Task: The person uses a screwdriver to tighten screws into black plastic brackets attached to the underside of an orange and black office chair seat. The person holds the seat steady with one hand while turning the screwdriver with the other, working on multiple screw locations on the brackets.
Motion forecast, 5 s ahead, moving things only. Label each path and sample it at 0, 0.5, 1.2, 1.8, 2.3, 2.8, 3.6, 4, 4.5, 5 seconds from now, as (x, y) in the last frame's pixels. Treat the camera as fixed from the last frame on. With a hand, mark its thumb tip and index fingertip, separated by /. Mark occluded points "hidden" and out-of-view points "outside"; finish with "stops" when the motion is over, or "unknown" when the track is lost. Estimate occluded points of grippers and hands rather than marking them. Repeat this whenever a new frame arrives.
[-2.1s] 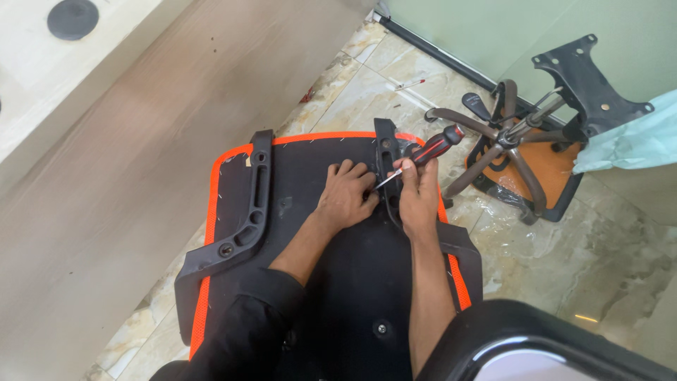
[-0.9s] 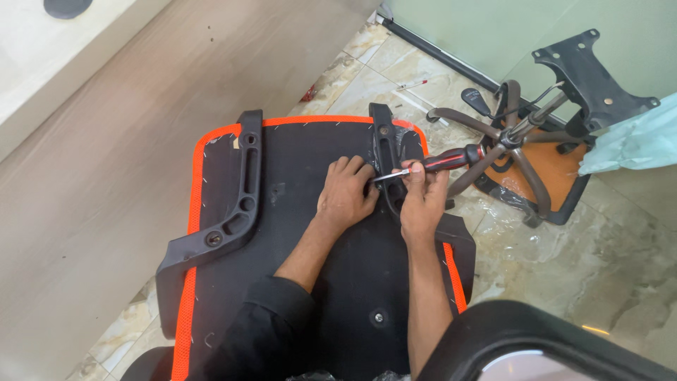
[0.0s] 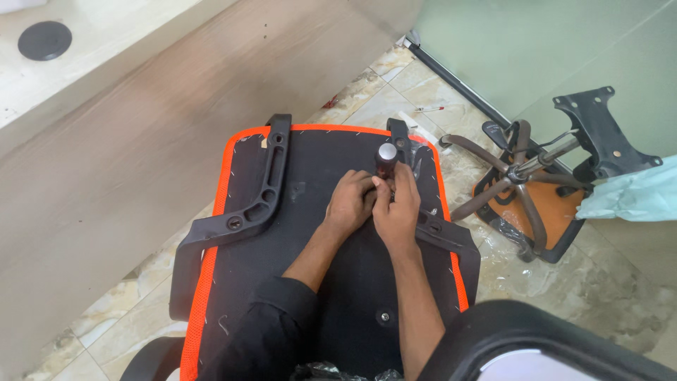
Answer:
red and black screwdriver: (385, 165) (411, 149) (420, 178) (420, 150) (425, 147) (425, 144) (413, 139) (421, 144) (425, 156) (426, 157)
left hand: (376, 190)/(379, 185) (376, 186)/(377, 180) (380, 189)/(384, 183) (378, 187)/(384, 178) (408, 237)/(414, 233) (459, 331)/(461, 321) (444, 366)/(471, 330) (382, 195)/(383, 175) (380, 188)/(385, 179) (382, 188)/(387, 180)
right hand: (378, 175)/(387, 160) (387, 160)/(405, 142) (395, 184)/(412, 166) (400, 165)/(417, 146) (408, 158)/(419, 139) (408, 156)/(418, 136) (397, 154)/(409, 133) (403, 160)/(415, 138) (397, 166)/(408, 154) (400, 169)/(407, 161)

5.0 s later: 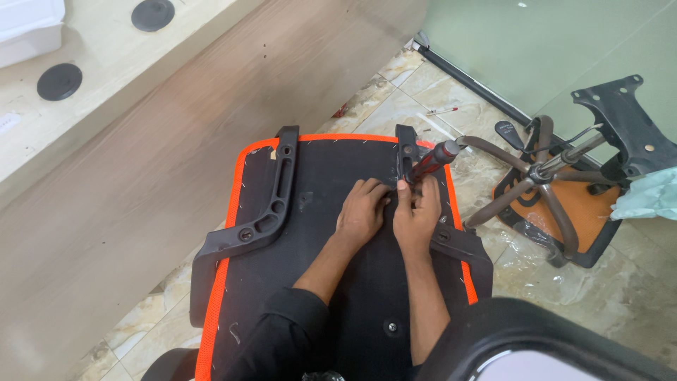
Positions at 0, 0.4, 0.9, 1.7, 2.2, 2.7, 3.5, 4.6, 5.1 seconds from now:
red and black screwdriver: (426, 166) (420, 167) (431, 176) (423, 170) (425, 168) (422, 173) (421, 177) (428, 180) (433, 179)
right hand: (400, 180)/(407, 171) (401, 179)/(411, 162) (409, 185)/(421, 167) (407, 185)/(415, 165) (409, 180)/(416, 163) (400, 182)/(413, 169) (404, 190)/(418, 167) (410, 190)/(425, 168) (411, 187)/(423, 171)

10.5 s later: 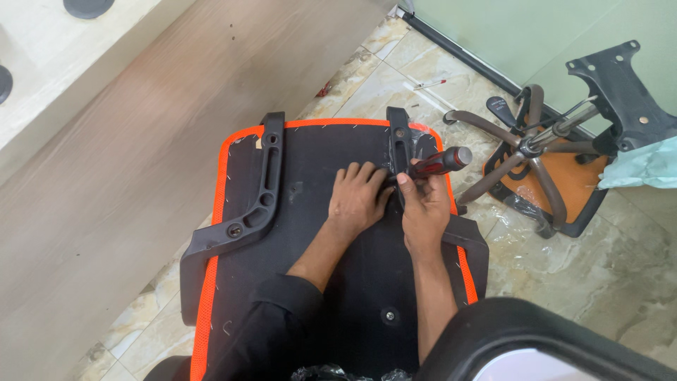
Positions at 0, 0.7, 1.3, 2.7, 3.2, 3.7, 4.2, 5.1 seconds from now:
red and black screwdriver: (431, 166) (421, 172) (426, 168) (409, 176) (426, 160) (426, 164) (421, 170) (428, 171)
right hand: (401, 179)/(413, 161) (398, 180)/(409, 161) (410, 180)/(424, 155) (383, 181)/(398, 168) (407, 174)/(420, 158) (404, 176)/(414, 159) stops

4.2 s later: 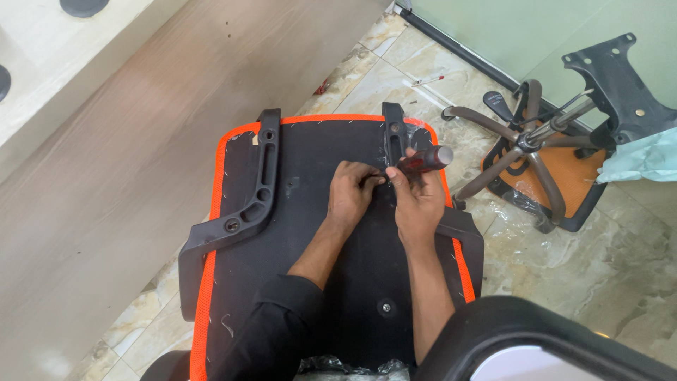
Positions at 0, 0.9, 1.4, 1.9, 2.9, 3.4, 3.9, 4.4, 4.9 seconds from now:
red and black screwdriver: (416, 164) (422, 165) (416, 161) (413, 154) (398, 151) (392, 153) (413, 161) (420, 160) (425, 164)
right hand: (394, 171)/(409, 152) (395, 172)/(408, 154) (391, 172)/(401, 156) (389, 172)/(403, 157) (388, 167)/(390, 152) (382, 169)/(385, 152) (392, 170)/(405, 151) stops

